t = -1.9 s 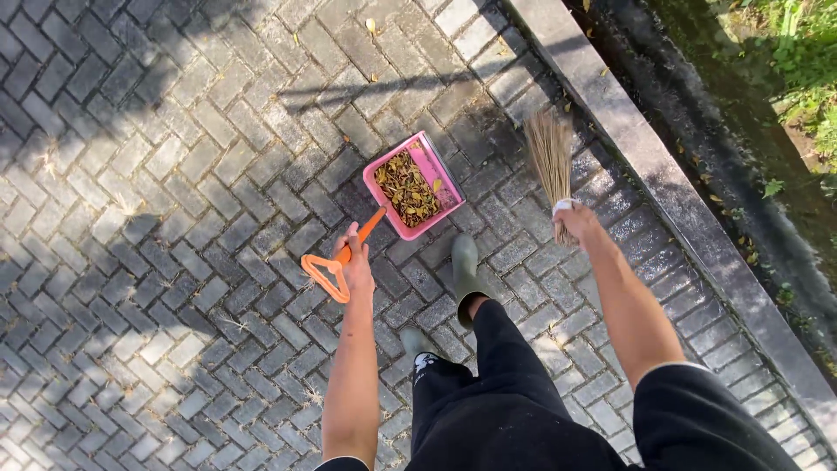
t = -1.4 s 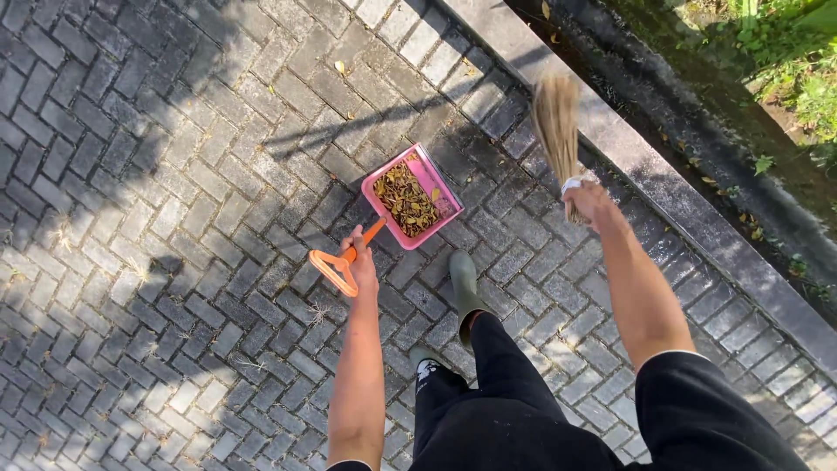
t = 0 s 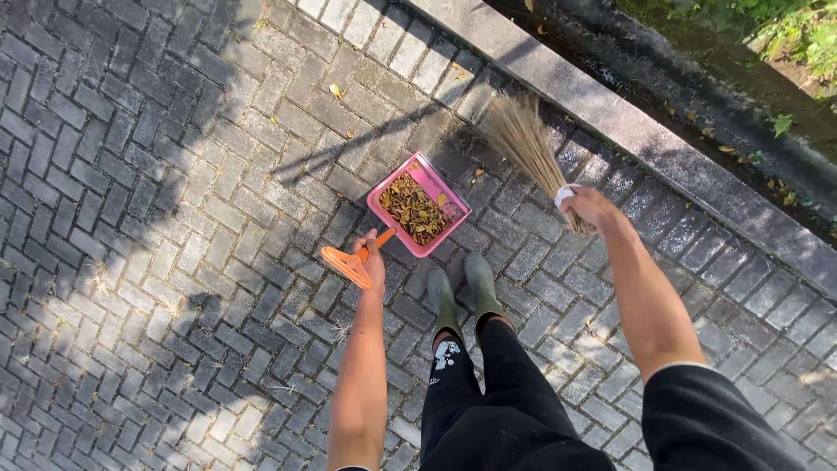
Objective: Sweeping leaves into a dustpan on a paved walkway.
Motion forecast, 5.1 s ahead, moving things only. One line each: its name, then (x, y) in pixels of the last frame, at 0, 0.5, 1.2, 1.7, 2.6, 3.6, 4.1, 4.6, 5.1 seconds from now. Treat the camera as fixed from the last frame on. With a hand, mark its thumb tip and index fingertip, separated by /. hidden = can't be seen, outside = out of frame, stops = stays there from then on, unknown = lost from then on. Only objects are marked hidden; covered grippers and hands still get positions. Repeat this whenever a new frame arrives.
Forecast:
pink dustpan with orange handle: (413, 208) (413, 211) (404, 212) (400, 211) (374, 229) (377, 260) (385, 253) stops
stick hand broom: (534, 157) (514, 189) (474, 168) (467, 136) (464, 180) (465, 206) (479, 233) (468, 200) (508, 222)
left hand: (370, 233)/(375, 242) (370, 235)/(374, 246) (373, 234)/(378, 243) (377, 232)/(380, 236) (333, 296)/(341, 292) (337, 303)/(343, 298) (353, 286)/(357, 291) (358, 281)/(360, 289) (360, 279)/(363, 287)
right hand: (562, 207)/(557, 199) (550, 238)/(548, 229) (519, 212)/(515, 190) (502, 165)/(506, 162) (513, 220)/(510, 204) (516, 248)/(508, 237) (501, 284)/(499, 276) (492, 259)/(492, 254) (524, 282)/(525, 273)

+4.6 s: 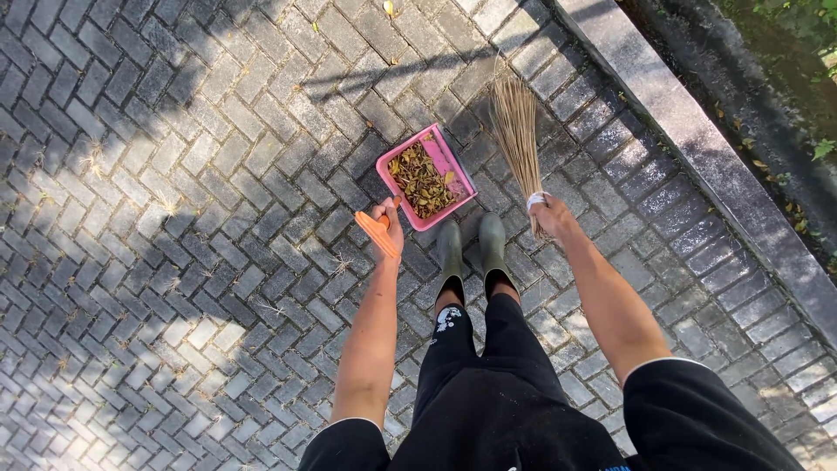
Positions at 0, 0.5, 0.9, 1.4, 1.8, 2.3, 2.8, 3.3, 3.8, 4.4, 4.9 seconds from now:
pink dustpan with orange handle: (421, 182) (423, 188) (424, 189) (411, 193) (357, 222) (325, 230) (282, 184) (287, 159) (262, 119) (224, 47) (205, 39)
stick hand broom: (521, 147) (551, 180) (514, 209) (482, 200) (479, 156) (391, 223) (387, 73) (358, 129) (373, 38) (338, 6) (309, 31)
left hand: (391, 206)/(391, 216) (393, 205)/(394, 215) (387, 211)/(391, 214) (365, 231)/(371, 232) (310, 272)/(317, 278) (277, 272)/(284, 272) (248, 219)/(259, 226) (248, 204)/(257, 205) (215, 181)/(224, 188) (185, 76)/(200, 86) (183, 70)/(184, 68)
right hand: (532, 211)/(531, 208) (554, 243)/(555, 235) (551, 270)/(549, 252) (526, 270)/(519, 252) (489, 210)/(491, 208) (445, 264)/(440, 247) (415, 114)/(420, 108) (406, 157)/(405, 147) (419, 81)/(420, 76) (380, 37)/(379, 34) (340, 48)/(351, 43)

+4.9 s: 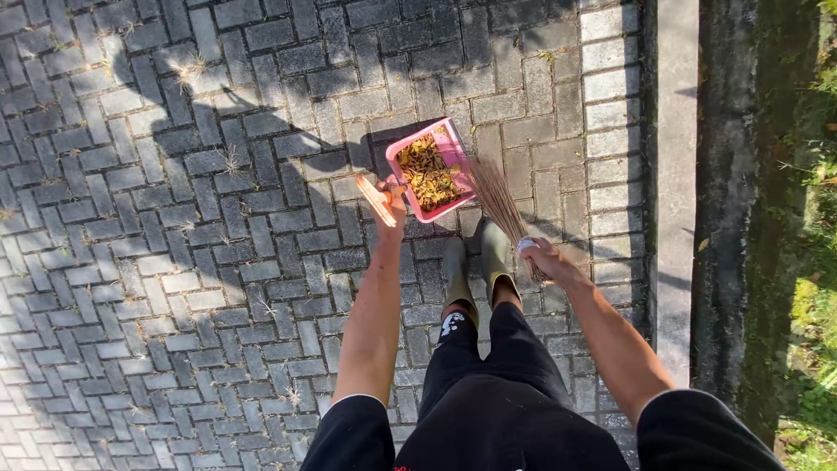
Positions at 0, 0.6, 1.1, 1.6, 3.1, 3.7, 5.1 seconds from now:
pink dustpan with orange handle: (428, 174) (424, 174) (381, 210) (357, 227) (493, 6) outside outside
stick hand broom: (502, 209) (497, 188) (497, 164) (433, 232) (601, 132) (566, 20) outside
left hand: (392, 183)/(393, 181) (389, 189)/(388, 187) (326, 265)/(332, 270) (311, 265)/(315, 258) (411, 5)/(410, 19) outside outside
right hand: (522, 254)/(526, 240) (535, 224)/(534, 211) (526, 221)/(524, 209) (484, 274)/(484, 250) (581, 137)/(575, 140) (554, 51)/(548, 55) outside

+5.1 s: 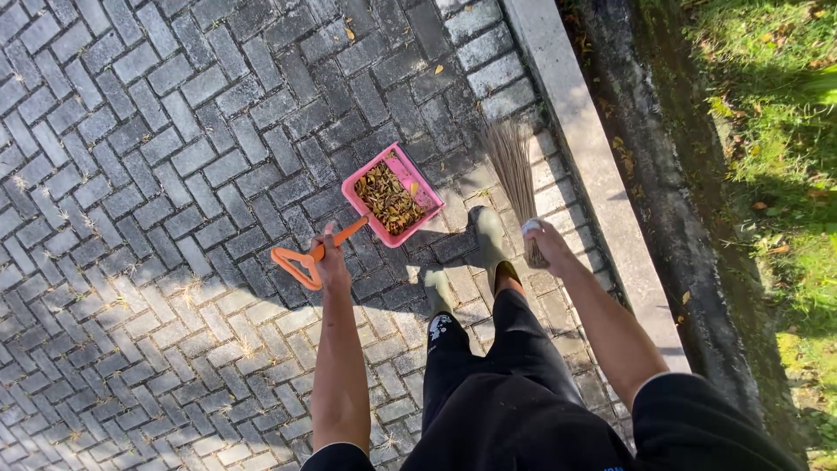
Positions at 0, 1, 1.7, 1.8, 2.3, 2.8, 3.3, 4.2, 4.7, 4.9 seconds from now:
pink dustpan with orange handle: (387, 199) (395, 195) (392, 195) (390, 192) (389, 194) (379, 192) (373, 194) (367, 199) (366, 208) (367, 212)
stick hand broom: (517, 186) (548, 190) (528, 179) (531, 166) (493, 154) (478, 140) (466, 132) (446, 135) (426, 162) (452, 183)
left hand: (327, 227)/(330, 241) (337, 216)/(339, 229) (339, 214)/(340, 225) (340, 214)/(341, 223) (343, 217)/(344, 233) (350, 217)/(354, 222) (350, 219)/(353, 212) (350, 224)/(353, 223) (348, 233)/(348, 225) (347, 245)/(347, 234)
right hand: (527, 234)/(529, 224) (546, 241)/(544, 232) (550, 231)/(551, 215) (548, 226)/(552, 209) (523, 208)/(523, 191) (514, 183)/(512, 165) (504, 159)/(509, 152) (473, 159)/(477, 156) (458, 184)/(460, 175) (497, 213)/(494, 198)

